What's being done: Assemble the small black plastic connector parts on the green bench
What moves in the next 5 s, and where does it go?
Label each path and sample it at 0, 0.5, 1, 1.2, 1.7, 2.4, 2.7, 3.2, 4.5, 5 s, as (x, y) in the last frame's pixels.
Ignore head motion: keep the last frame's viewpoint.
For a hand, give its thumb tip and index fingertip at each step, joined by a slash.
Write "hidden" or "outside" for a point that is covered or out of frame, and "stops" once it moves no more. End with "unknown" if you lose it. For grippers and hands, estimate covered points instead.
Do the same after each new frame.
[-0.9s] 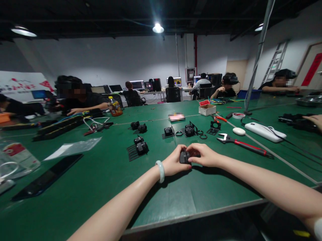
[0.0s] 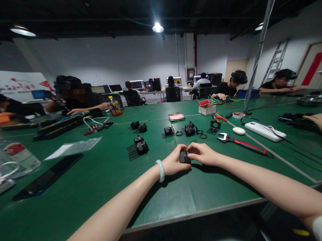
right hand: (190, 157)/(187, 153) (197, 159)/(189, 152) (192, 163)/(187, 153) (192, 162)/(187, 153) (191, 160)/(186, 153) (190, 158)/(185, 154) (190, 157)/(185, 154) (191, 155)/(187, 153) (191, 160)/(187, 153) (192, 161)/(187, 154)

